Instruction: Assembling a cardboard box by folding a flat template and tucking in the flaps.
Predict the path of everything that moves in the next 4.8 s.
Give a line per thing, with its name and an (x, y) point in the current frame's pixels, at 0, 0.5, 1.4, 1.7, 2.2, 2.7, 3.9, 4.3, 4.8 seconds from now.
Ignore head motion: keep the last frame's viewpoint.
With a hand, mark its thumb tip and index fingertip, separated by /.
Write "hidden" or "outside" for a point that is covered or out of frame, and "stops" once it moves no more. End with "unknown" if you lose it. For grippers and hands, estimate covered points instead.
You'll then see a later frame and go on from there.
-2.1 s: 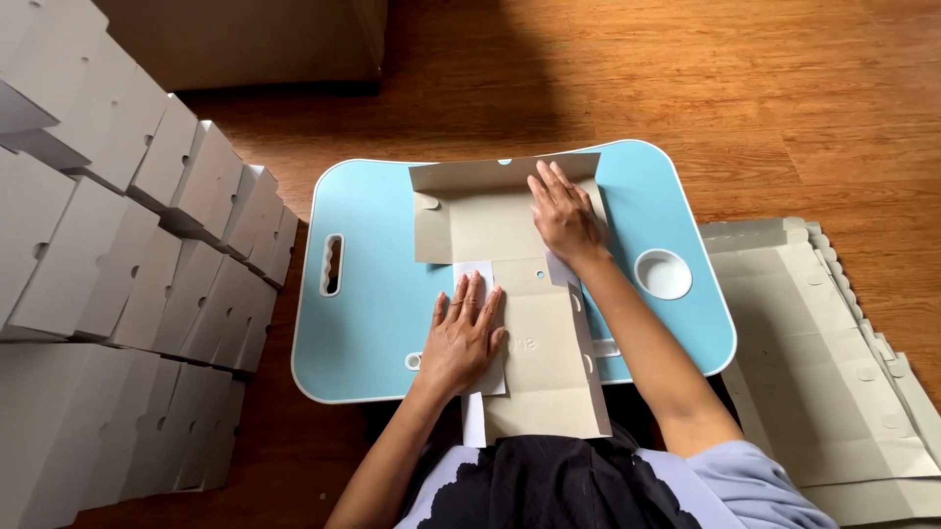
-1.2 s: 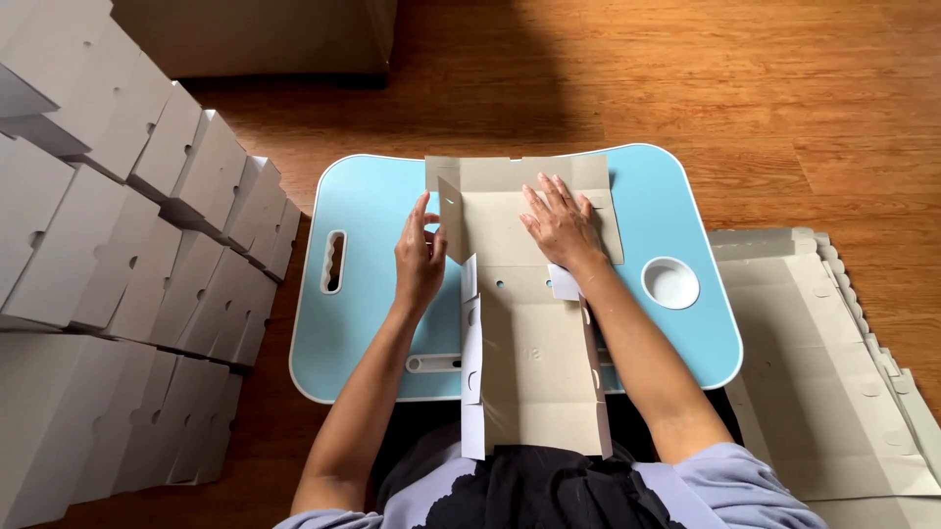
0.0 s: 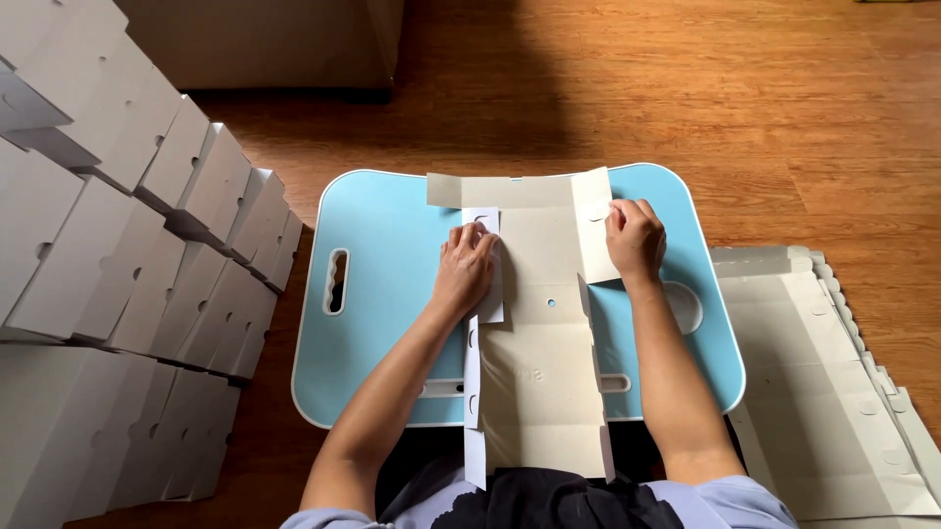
left hand: (484, 260)/(494, 246) (486, 263)/(497, 244) (485, 252)/(458, 210) (482, 247)/(464, 177) (495, 231)/(486, 181) (507, 221)/(490, 186) (470, 170)/(465, 150) (497, 325)/(476, 272) (528, 364)/(505, 312)
right hand: (617, 210)/(614, 207) (555, 238)/(551, 225) (551, 238)/(598, 188) (552, 233)/(579, 177) (529, 216)/(553, 180) (528, 211)/(551, 186) (531, 206)/(549, 180) (534, 209)/(550, 183) (591, 198)/(586, 182)

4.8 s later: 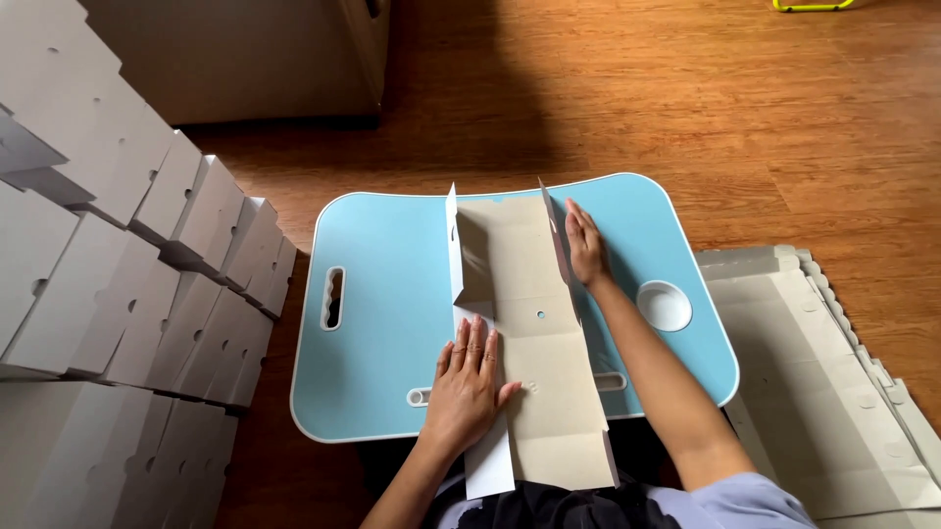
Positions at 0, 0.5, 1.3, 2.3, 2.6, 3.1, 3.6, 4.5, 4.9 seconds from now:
white and beige cardboard box template: (522, 329) (522, 325) (521, 289) (520, 285) (520, 286) (521, 285) (518, 285) (516, 303) (514, 304)
left hand: (518, 381)/(492, 331) (517, 375)/(490, 324) (522, 419)/(496, 359) (534, 428)/(544, 377) (483, 411)/(496, 376) (470, 413)/(471, 415) (475, 406)/(487, 393) (449, 397)/(445, 395) (433, 397)/(438, 398)
right hand: (570, 215)/(566, 199) (550, 388)/(555, 332) (552, 344)/(558, 300) (555, 432)/(548, 382) (559, 426)/(549, 387) (572, 419)/(578, 376) (574, 399)/(567, 369) (592, 379)/(584, 359) (604, 373)/(597, 350)

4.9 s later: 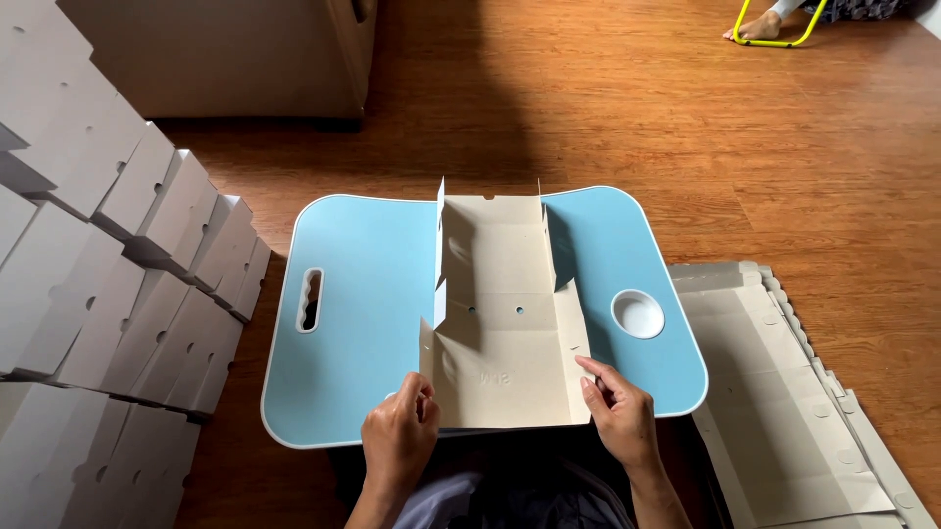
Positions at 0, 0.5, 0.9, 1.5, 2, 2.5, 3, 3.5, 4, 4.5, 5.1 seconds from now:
white and beige cardboard box template: (498, 312) (495, 305) (490, 301) (486, 295) (487, 292) (488, 291) (492, 292) (494, 289) (513, 289) stops
left hand: (416, 404)/(421, 404) (487, 407)/(491, 394) (550, 407)/(540, 428) (537, 403)/(539, 387) (529, 406)/(545, 386) (526, 405)/(544, 387) (535, 410)/(558, 387) (468, 373)/(477, 346) (462, 380)/(470, 368) (473, 390)/(466, 354) (493, 390)/(476, 350)
right hand: (585, 381)/(578, 358) (566, 381)/(556, 361) (564, 384)/(551, 361) (557, 395)/(551, 369) (556, 392)/(551, 362) (552, 387)/(562, 366) (555, 395)/(549, 378) (564, 390)/(560, 365) (558, 400)/(558, 380) (499, 413)/(499, 381) (512, 401)/(514, 377)

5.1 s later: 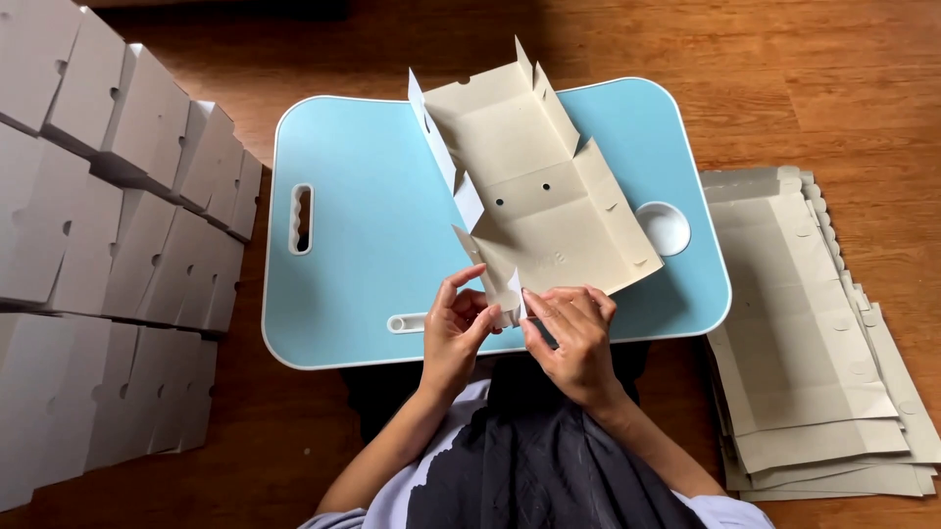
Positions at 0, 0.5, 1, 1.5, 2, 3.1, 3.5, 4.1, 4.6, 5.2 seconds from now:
white and beige cardboard box template: (526, 198) (527, 197) (527, 195) (526, 195) (528, 193) (513, 203) (514, 199) (504, 197) (493, 174) (494, 179)
left hand: (499, 308)/(481, 266) (504, 311)/(487, 269) (508, 312)/(495, 272) (500, 310)/(486, 279) (497, 309)/(492, 312) (475, 180)/(452, 136) (456, 159)/(435, 113) (558, 146)/(558, 155) (533, 118)/(543, 101) (570, 113)/(564, 125)
right hand: (519, 319)/(522, 295) (535, 320)/(530, 298) (533, 316)/(529, 296) (525, 320)/(515, 303) (521, 320)/(513, 299) (562, 168)/(561, 143) (562, 171)/(567, 143) (559, 166)/(570, 143) (568, 172)/(574, 175) (565, 169)/(569, 175)

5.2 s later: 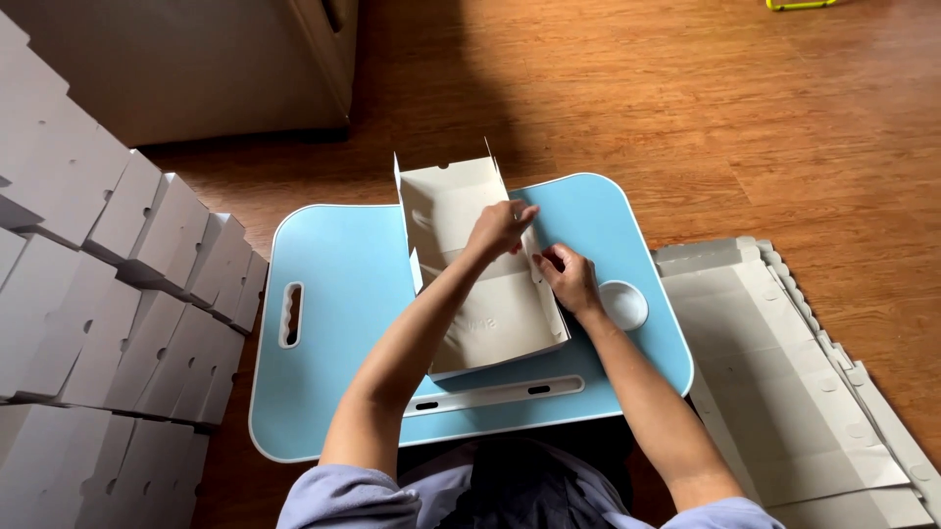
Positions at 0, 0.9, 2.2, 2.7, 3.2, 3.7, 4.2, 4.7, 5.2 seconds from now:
white and beige cardboard box template: (473, 267) (469, 262) (485, 247) (486, 247) (484, 240) (485, 247) (497, 254) (505, 248) (508, 253)
left hand: (533, 209)/(531, 219) (545, 236)/(534, 231) (529, 258)/(528, 242) (535, 260)/(535, 247) (534, 256)/(537, 247) (522, 264)/(531, 250) (429, 264)/(409, 257) (449, 283)/(437, 262) (457, 282)/(448, 265)
right hand: (535, 255)/(540, 260) (531, 257)/(544, 273) (547, 249)/(548, 251) (545, 247)/(549, 252) (550, 236)/(552, 249) (547, 241)/(547, 242) (558, 221)/(560, 211) (470, 274)/(464, 265) (477, 280)/(470, 266)

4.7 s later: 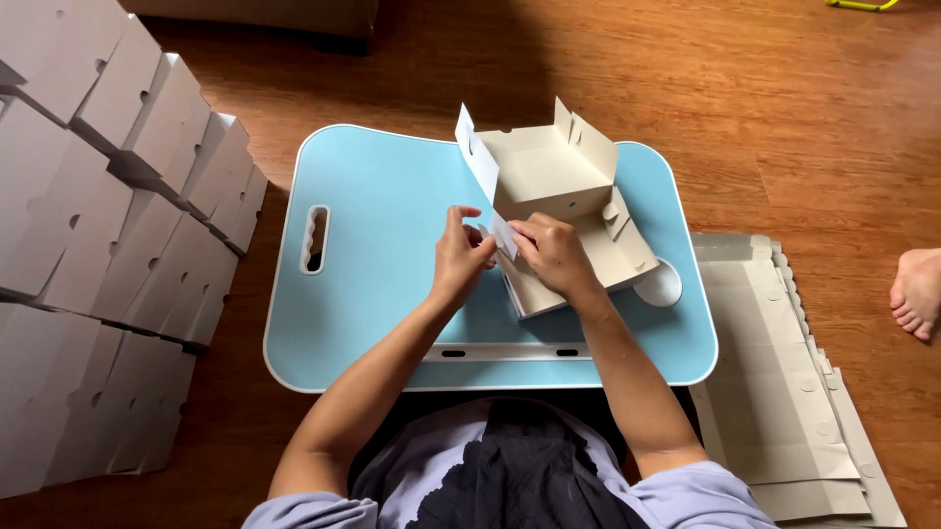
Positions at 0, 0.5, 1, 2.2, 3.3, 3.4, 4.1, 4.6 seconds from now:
white and beige cardboard box template: (556, 215) (561, 220) (560, 219) (548, 232) (534, 228) (533, 229) (536, 252) (524, 237)
left hand: (489, 242)/(477, 217) (498, 242)/(489, 223) (498, 241)/(488, 223) (476, 203)/(477, 183) (445, 210)/(459, 200) (433, 217)/(453, 203) (645, 235)/(639, 226) (597, 228)/(614, 220)
right hand: (513, 236)/(507, 225) (524, 244)/(517, 228) (516, 249)/(508, 229) (636, 174)/(628, 161) (593, 218)/(632, 188) (587, 222)/(632, 189) (595, 234)/(625, 219) (606, 230)/(625, 220)

